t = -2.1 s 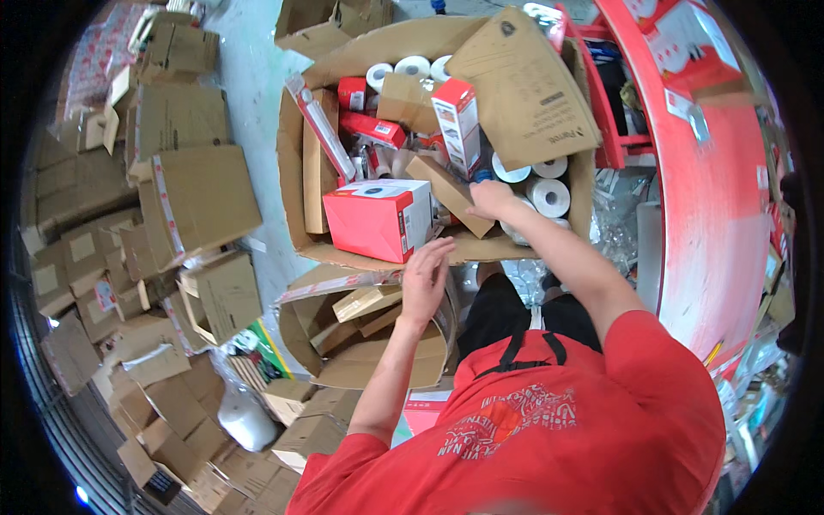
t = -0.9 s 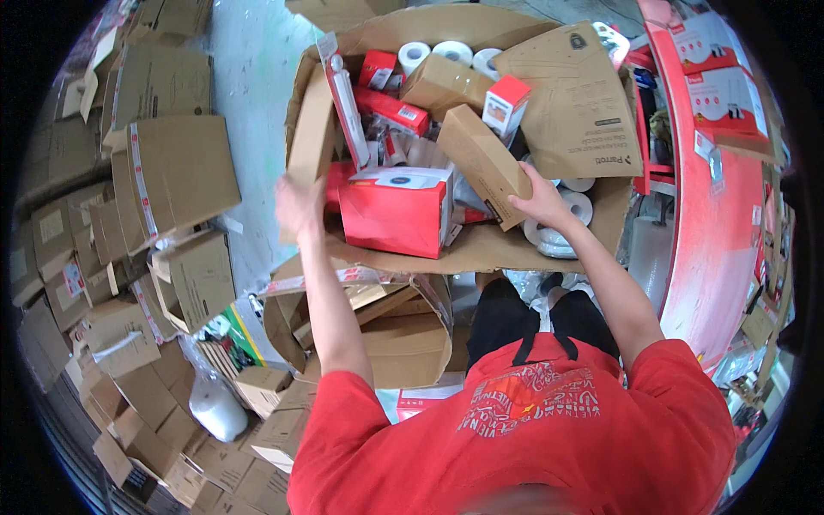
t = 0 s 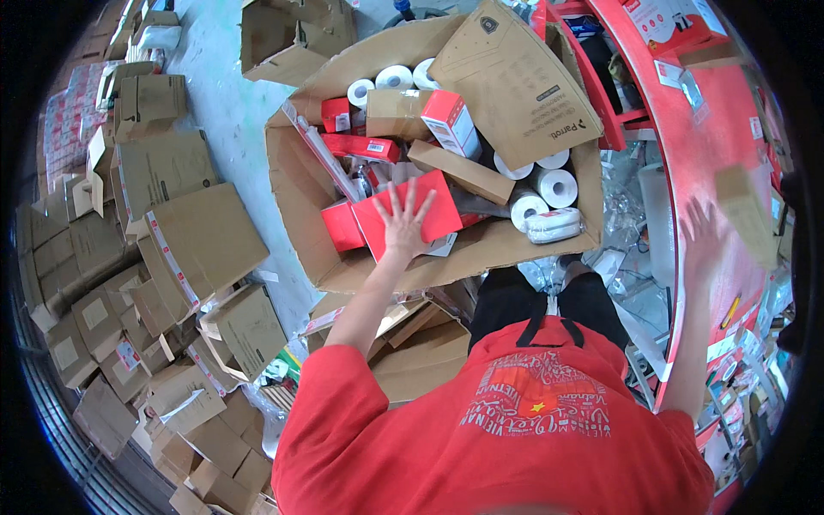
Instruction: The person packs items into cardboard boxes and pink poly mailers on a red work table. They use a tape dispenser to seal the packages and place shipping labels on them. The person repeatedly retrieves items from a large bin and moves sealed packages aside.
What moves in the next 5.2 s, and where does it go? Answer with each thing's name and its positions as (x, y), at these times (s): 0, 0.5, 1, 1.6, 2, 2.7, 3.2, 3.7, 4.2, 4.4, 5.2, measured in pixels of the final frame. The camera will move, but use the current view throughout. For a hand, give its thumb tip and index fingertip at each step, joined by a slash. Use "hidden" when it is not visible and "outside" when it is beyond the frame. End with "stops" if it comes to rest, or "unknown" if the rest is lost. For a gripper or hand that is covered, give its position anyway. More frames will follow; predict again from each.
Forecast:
red and white appliance box: (407, 215) (312, 244) (315, 221) (322, 215) stops
long brown cardboard box: (747, 216) (741, 196) stops
small flat brown box: (461, 171) (454, 171) (451, 180) (456, 194) stops
wide flat Parroti carton: (515, 84) (515, 84) (515, 84) (515, 84) (476, 120) (436, 269) (441, 275) (433, 258) stops
tall narrow red and white box: (452, 125) (452, 125) (452, 125) (452, 125) (452, 125) (452, 125) (452, 125) (439, 186) (450, 182) (430, 165) (471, 212)
slim red product box: (360, 147) (360, 147) (360, 147) (360, 147) (360, 147) hidden hidden (657, 233) (721, 234) stops
knife set blister pack: (514, 75) (514, 75) (514, 75) (514, 75) (514, 75) (514, 75) (514, 75) (514, 75) (514, 75) (514, 75) (533, 53)
wrapped grey-lidded container: (554, 227) (554, 227) (554, 227) (554, 227) (554, 227) (554, 227) (554, 227) (554, 227) (554, 227) (545, 231) (709, 295)
long flat white-backed pack: (322, 152) (322, 152) (322, 152) (322, 152) (331, 129) stops
small taped brown carton: (397, 113) (397, 113) (397, 113) (397, 113) (397, 113) (419, 113) (407, 112) stops
left hand: (434, 246)/(433, 189) (284, 262)/(273, 245) (310, 235)/(277, 221) (338, 205)/(336, 178) (325, 141)/(322, 125) (403, 122)/(411, 83) (391, 150)/(396, 142) (462, 215)/(441, 167) (410, 215)/(402, 185) (398, 203)/(384, 177) (503, 84)/(464, 51)
right hand: (720, 220)/(705, 195) (491, 191)/(497, 167) (481, 197)/(493, 174) (524, 161)/(538, 128) (526, 182)/(532, 146) (454, 246)/(455, 232) (469, 234)/(466, 213) (640, 259)/(664, 240) (570, 250)/(569, 223) (539, 246)/(536, 221) (708, 282)/(722, 287)

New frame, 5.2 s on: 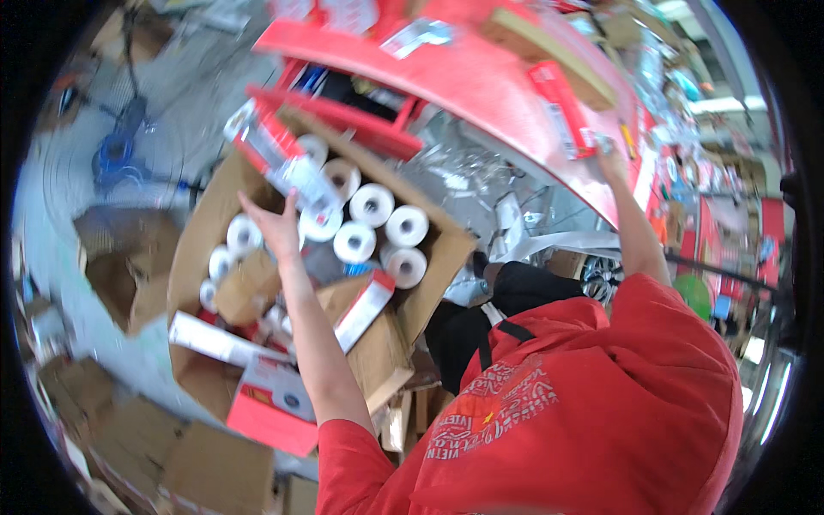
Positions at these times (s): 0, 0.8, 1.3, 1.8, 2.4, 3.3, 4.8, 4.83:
slim red product box: (563, 109) (602, 111) (612, 147) (701, 165) stops
knife set blister pack: (283, 157) (631, 170) (646, 169) (646, 169) (646, 169) (646, 169) (615, 157) (613, 157)
wrapped grey-lidded container: (600, 152) (656, 171) (683, 184) stops
pink poly mailer: hidden hidden hidden hidden hidden (617, 164) (569, 97) (570, 98)
left hand: (293, 195)/(246, 196) (594, 125)/(584, 110) (579, 153)/(577, 121) (632, 68)/(635, 44) (609, 77)/(627, 55) (597, 136)/(586, 132) (560, 144)/(564, 136) (559, 145)/(565, 137)
right hand: (589, 145)/(604, 134) (621, 173)/(621, 160) (651, 148)/(650, 152) (712, 237)/(712, 243) (685, 226)/(683, 229) (646, 166)/(651, 157) (603, 184)/(616, 182) (602, 183)/(616, 183)

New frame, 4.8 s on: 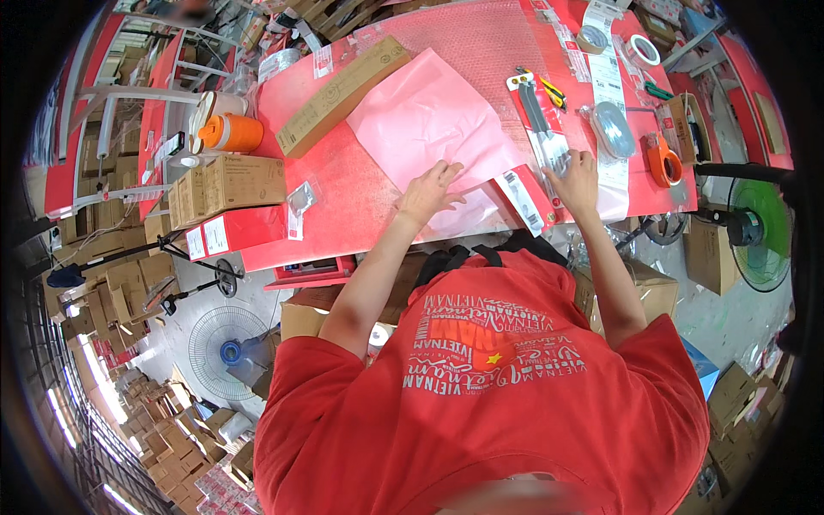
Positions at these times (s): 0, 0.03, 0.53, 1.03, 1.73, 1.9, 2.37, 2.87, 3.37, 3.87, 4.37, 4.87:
knife set blister pack: (538, 131) (539, 130) (492, 220) (468, 212) (488, 236) (488, 236) (488, 236) hidden hidden hidden hidden hidden
wrapped grey-lidded container: (612, 130) (612, 130) (612, 130) (612, 130) (577, 135) (460, 215) (464, 206) hidden hidden hidden hidden hidden
pink poly mailer: (431, 129) (432, 129) (432, 121) (430, 118) (429, 127) (429, 125) (427, 126) (486, 165) (489, 76) (491, 129) (497, 132) (503, 142)
left hand: (454, 189)/(455, 174) (454, 190)/(456, 175) (436, 199)/(447, 184) (425, 189)/(447, 169) (428, 212)/(457, 183) (429, 206)/(457, 177) (430, 207)/(421, 200) (458, 260)/(451, 244) (343, 63)/(348, 40) (500, 202)/(520, 182) (460, 214)/(485, 193) (454, 190)/(444, 183)
right hand: (545, 173)/(564, 154) (548, 167)/(567, 151) (521, 260)/(533, 240) (478, 246)/(489, 220) (570, 158)/(587, 122) (470, 229)/(471, 194) (506, 161)/(511, 160) (566, 231)/(565, 228) (606, 21)/(597, 24) (573, 188)/(577, 183) (597, 203)/(584, 182) (562, 162)/(565, 158)

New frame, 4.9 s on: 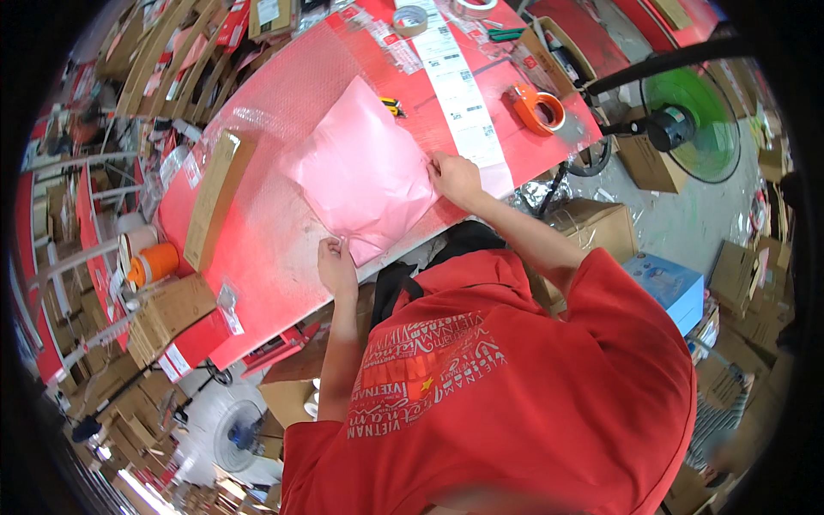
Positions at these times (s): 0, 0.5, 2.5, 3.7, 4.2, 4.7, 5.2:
long brown cardboard box: hidden hidden (532, 366) (548, 442) (402, 384) (399, 316) (318, 370)
orange tape dispenser: (537, 109) (537, 109) (537, 109) (537, 109) (537, 109) (526, 105) (469, 208)
left hand: (339, 240)/(330, 237) (365, 209)/(349, 184) (486, 298)/(471, 279) outside (293, 504)/(281, 502) (433, 320)/(373, 275) (312, 305)/(364, 296)
right hand: (427, 165)/(431, 157) (469, 272)/(479, 259) (524, 338)/(525, 340) (510, 418)/(556, 384) (447, 376)/(430, 308) (513, 118)/(535, 100) (467, 233)/(445, 181)

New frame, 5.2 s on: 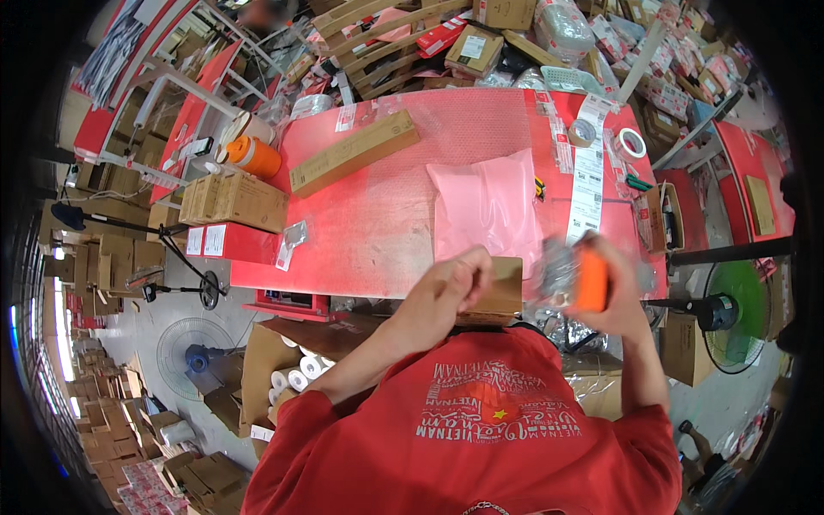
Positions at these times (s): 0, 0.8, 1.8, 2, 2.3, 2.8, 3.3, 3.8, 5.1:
long brown cardboard box: (354, 152) (354, 152) (348, 149) (364, 86) (399, 237) (472, 292) (437, 291) (482, 291) (409, 234)
long brown cardboard box: (492, 286) (484, 298) (378, 220) (378, 220) (378, 220) (378, 220) (378, 220) (378, 220) (373, 238)
orange tape dispenser: (579, 277) (559, 290) (564, 373) (571, 352) (533, 290) (545, 284) (513, 275) (558, 286) (623, 256)
left hand: (458, 262)/(478, 291) (457, 315)/(476, 267) (396, 144)/(378, 103) (374, 103)/(344, 70) (439, 297)/(394, 235) (450, 316)/(437, 262) (400, 254)/(427, 260) (451, 316)/(478, 268) (403, 297)/(371, 268)
right hand: (573, 291)/(580, 247) (556, 312)/(534, 303) (555, 372)/(564, 353) (568, 349)/(581, 329) (559, 300)/(550, 264) (567, 277)/(547, 258) (533, 308)/(507, 282) (551, 309)/(534, 294) (419, 292)/(433, 250)

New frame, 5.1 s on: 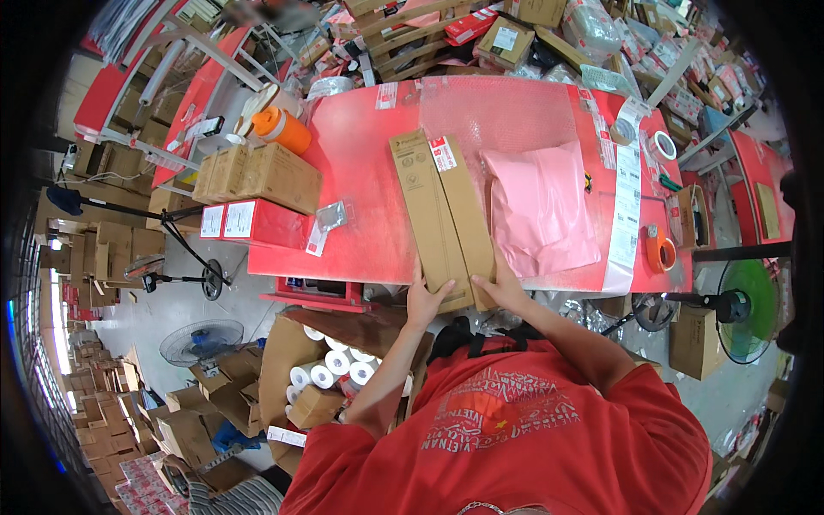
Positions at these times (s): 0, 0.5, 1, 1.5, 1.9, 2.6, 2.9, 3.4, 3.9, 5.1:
long brown cardboard box: (466, 219) (491, 238) (488, 235) (551, 181) stops
pink poly mailer: (541, 210) (538, 208) (597, 190) (472, 257) (499, 250) (534, 273) (533, 264) (533, 253) (542, 265) (563, 272)
long brown cardboard box: (427, 221) (447, 228) (446, 226) (521, 177) stops
clear bubble wrap sheet: (496, 116) (496, 116) (496, 116) (496, 116) (496, 116) (496, 116) (496, 116) (496, 116) (496, 116) (519, 122)
left hand: (454, 285)/(418, 254) (491, 306)/(460, 259) (502, 297)/(483, 251) (455, 277)/(419, 255) (485, 282)/(462, 260) (513, 303)/(486, 280) (511, 285)/(482, 264) (515, 285)/(483, 262) (521, 311)/(493, 281) (560, 271)/(551, 228)
right hand: (475, 280)/(490, 237) (553, 236)/(567, 224) (613, 190)/(608, 197) (515, 257)/(518, 250) (533, 258)/(528, 252) (559, 285)/(555, 285) (565, 269)/(560, 271) (574, 258)/(568, 261) (570, 279)/(567, 284) (509, 138)/(492, 133)

